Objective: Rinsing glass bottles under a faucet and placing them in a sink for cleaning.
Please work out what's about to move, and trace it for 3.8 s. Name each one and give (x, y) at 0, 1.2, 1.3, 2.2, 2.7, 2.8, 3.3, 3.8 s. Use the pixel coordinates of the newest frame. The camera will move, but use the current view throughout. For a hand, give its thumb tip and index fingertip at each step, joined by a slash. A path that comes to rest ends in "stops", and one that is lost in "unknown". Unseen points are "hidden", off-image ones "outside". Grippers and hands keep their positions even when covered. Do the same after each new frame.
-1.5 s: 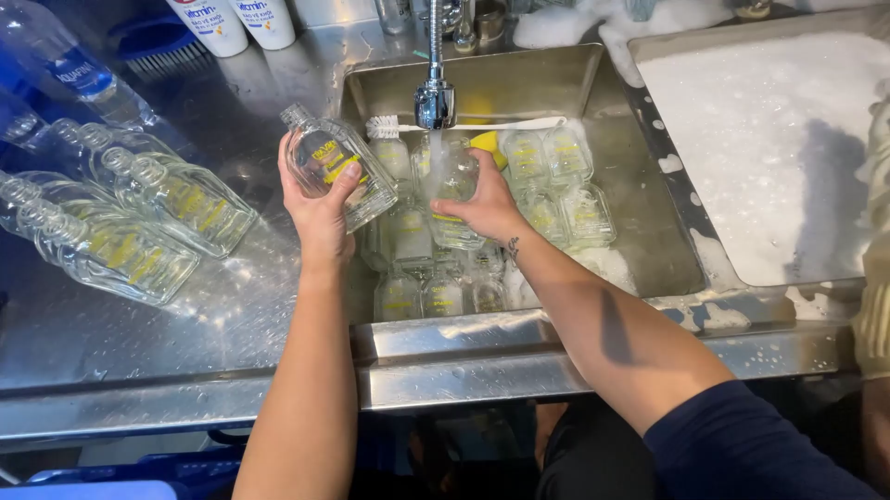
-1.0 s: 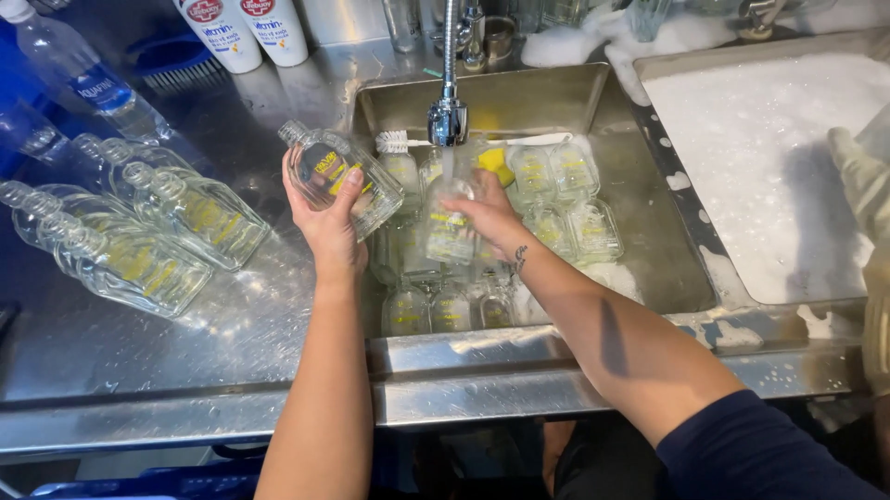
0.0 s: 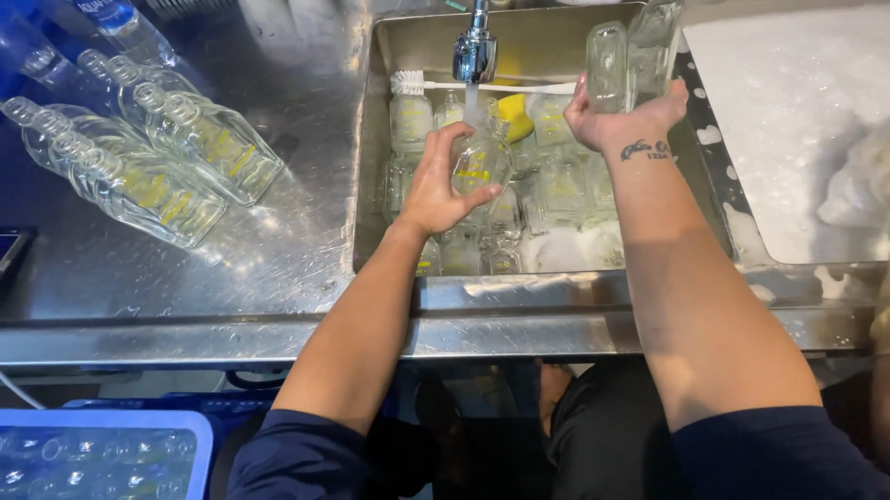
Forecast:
pair of clear flat glass bottles with yellow labels: (630, 67) (651, 68) (632, 71) (621, 79) (616, 79) (612, 82) (603, 86) (603, 109)
right hand: (680, 87)/(605, 82) (710, 84)/(633, 100) (692, 86)/(621, 103) (675, 93)/(617, 102) (675, 89)/(614, 103) (672, 90)/(610, 104) (667, 79)/(603, 96) (664, 115)/(611, 132)

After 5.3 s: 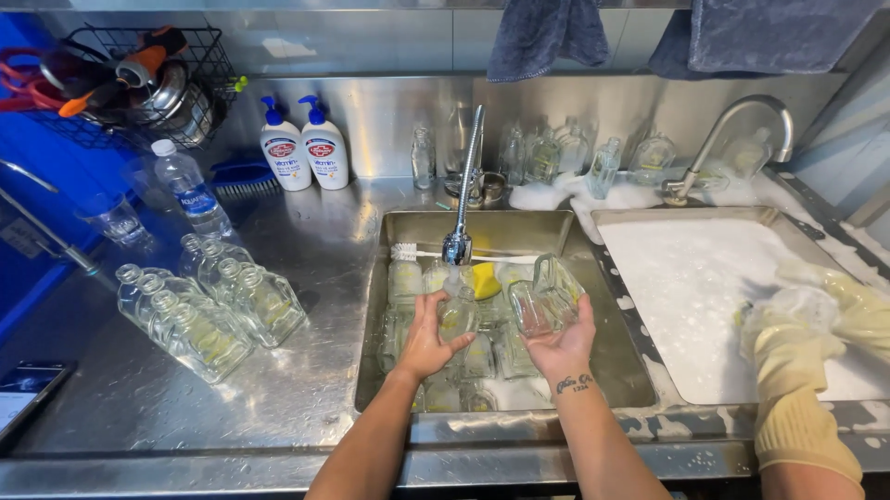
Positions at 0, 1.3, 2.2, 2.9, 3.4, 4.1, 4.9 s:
pair of clear flat glass bottles with yellow labels: (544, 299) (546, 295) (555, 295) stops
left hand: (475, 340)/(450, 300) (468, 328)/(442, 294) (468, 329)/(440, 295) (468, 329)/(442, 295) (473, 326)/(447, 291) (449, 328)/(458, 328) (464, 322)/(469, 287)
right hand: (587, 295)/(555, 308) (586, 288)/(551, 295) (596, 287)/(569, 304) (597, 293)/(569, 305) (602, 280)/(563, 284) (597, 288)/(572, 303) (601, 281)/(565, 292)

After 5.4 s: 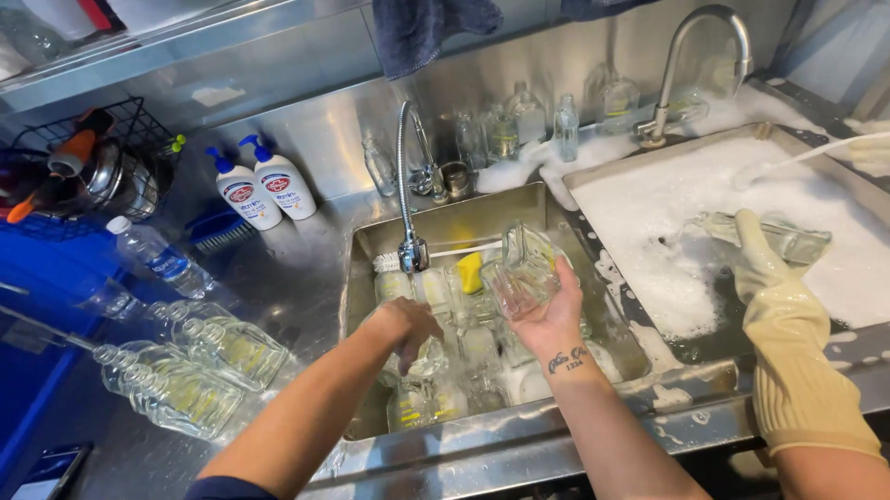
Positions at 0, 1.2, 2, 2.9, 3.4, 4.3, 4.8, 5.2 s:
clear flat glass bottle with yellow label: (424, 356) (363, 292) (361, 280) (370, 309) (245, 406) (198, 405) stops
pair of clear flat glass bottles with yellow labels: (523, 274) (529, 279) (533, 279) (529, 282) (463, 320) (290, 360) (447, 319) (435, 308)
left hand: (402, 372)/(445, 343) (373, 331)/(398, 308) (389, 313)/(404, 283) (419, 315)/(414, 304) (276, 414)/(221, 378) (237, 412)/(145, 386) (289, 371)/(230, 362) (428, 281)/(412, 292)
right hand: (563, 257)/(543, 277) (565, 264)/(548, 280) (571, 267)/(547, 283) (559, 266)/(536, 277) (460, 321)/(476, 278) (301, 387)/(281, 315) (442, 297)/(438, 303) (436, 287)/(437, 285)

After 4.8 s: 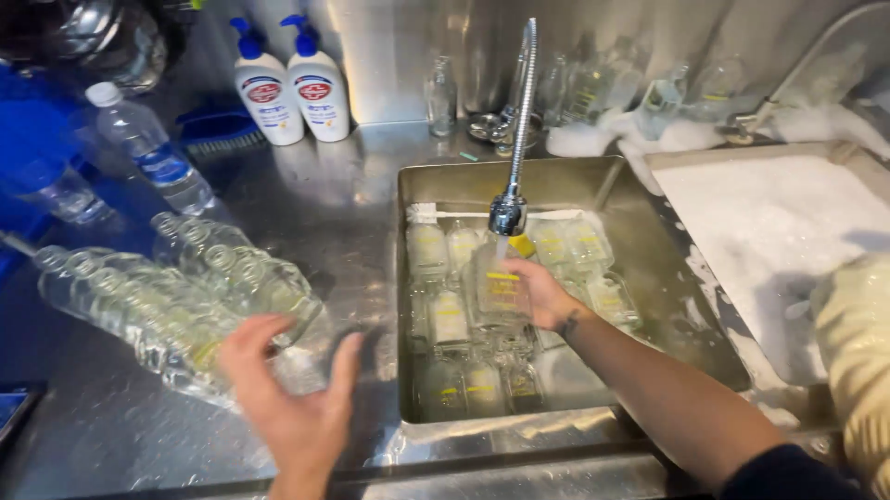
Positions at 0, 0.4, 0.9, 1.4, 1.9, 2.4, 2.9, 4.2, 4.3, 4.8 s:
pair of clear flat glass bottles with yellow labels: (501, 287) (504, 276) (506, 278) (502, 311) (506, 304) (505, 293) (501, 297) (510, 306) stops
clear flat glass bottle with yellow label: hidden (567, 313) (567, 313) (568, 300) (567, 303) (605, 269) (601, 258) (704, 246) (709, 248) (714, 247)
left hand: (362, 336)/(291, 317) (520, 245)/(476, 252) (492, 243)/(461, 267) (520, 320)/(498, 278) (520, 321)/(500, 276) (524, 321)/(496, 267) (526, 322)/(496, 267) (524, 330)/(502, 277) stops
right hand: (503, 262)/(488, 267) (507, 251)/(499, 248) (560, 309)/(563, 273) (555, 306)/(562, 301) (540, 314)/(559, 298) (591, 273)/(611, 232) (598, 250)/(605, 253) (649, 247)/(694, 219) (648, 244)/(695, 221) (645, 252)/(691, 230)

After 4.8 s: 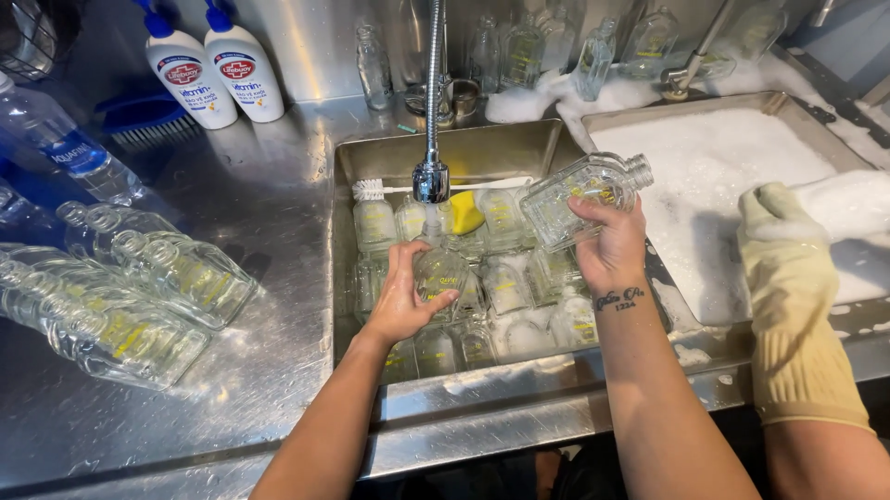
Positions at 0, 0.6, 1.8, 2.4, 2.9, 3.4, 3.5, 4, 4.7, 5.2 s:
pair of clear flat glass bottles with yellow labels: (441, 281) (439, 284) (427, 273) (428, 270) (429, 273) (429, 278) (430, 278) (441, 256) (373, 231) (396, 230)
clear flat glass bottle with yellow label: (580, 199) (581, 201) (573, 203) (574, 202) (575, 204) (577, 205) (576, 205) (584, 195) (433, 266) (439, 274)
left hand: (460, 300)/(432, 254) (460, 304)/(431, 258) (447, 286)/(414, 245) (447, 285)/(414, 244) (449, 289)/(414, 247) (450, 292)/(417, 250) (451, 291)/(418, 249) (443, 276)/(480, 245) (343, 256)/(406, 227) (373, 251)/(434, 225)
right hand: (567, 214)/(608, 189) (571, 214)/(609, 193) (562, 215)/(599, 192) (565, 217)/(602, 193) (566, 219)/(602, 194) (568, 216)/(604, 188) (567, 217)/(602, 188) (582, 196)/(607, 175) (428, 310)/(436, 241) (431, 314)/(436, 250)

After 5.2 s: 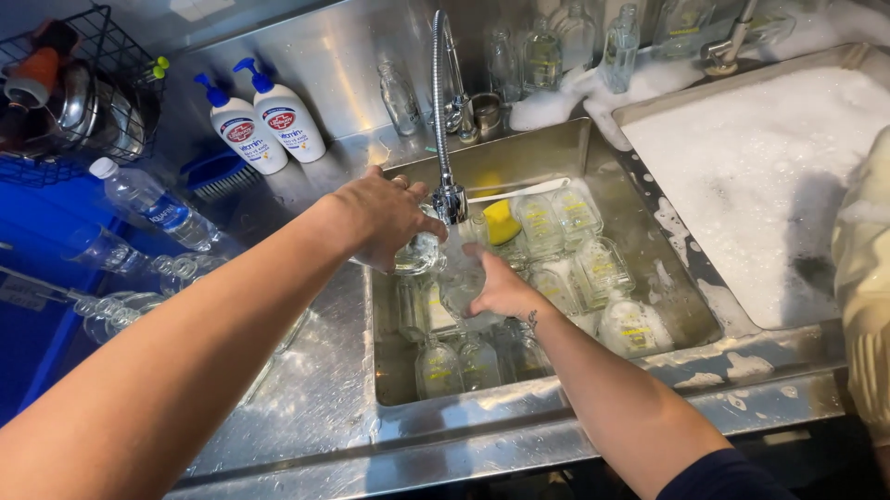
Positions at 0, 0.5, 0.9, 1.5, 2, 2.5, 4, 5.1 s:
pair of clear flat glass bottles with yellow labels: (407, 247) (402, 250) (400, 248) (399, 248) (400, 249) (404, 263) (359, 284) (373, 285)
clear flat glass bottle with yellow label: (469, 282) (470, 290) (468, 290) (471, 291) (471, 294) (469, 292) (467, 300) (473, 283)
left hand: (386, 269)/(445, 239) (388, 268)/(446, 238) (386, 266)/(443, 238) (388, 264)/(439, 238) (389, 261)/(439, 233) (394, 275)/(427, 246) (364, 304)/(398, 261) (378, 305)/(413, 260)
right hand: (463, 321)/(465, 258) (464, 323)/(467, 255) (464, 323)/(465, 260) (464, 323)/(463, 260) (471, 323)/(468, 262) (466, 327)/(468, 262) (472, 326)/(473, 261) (458, 301)/(474, 245)

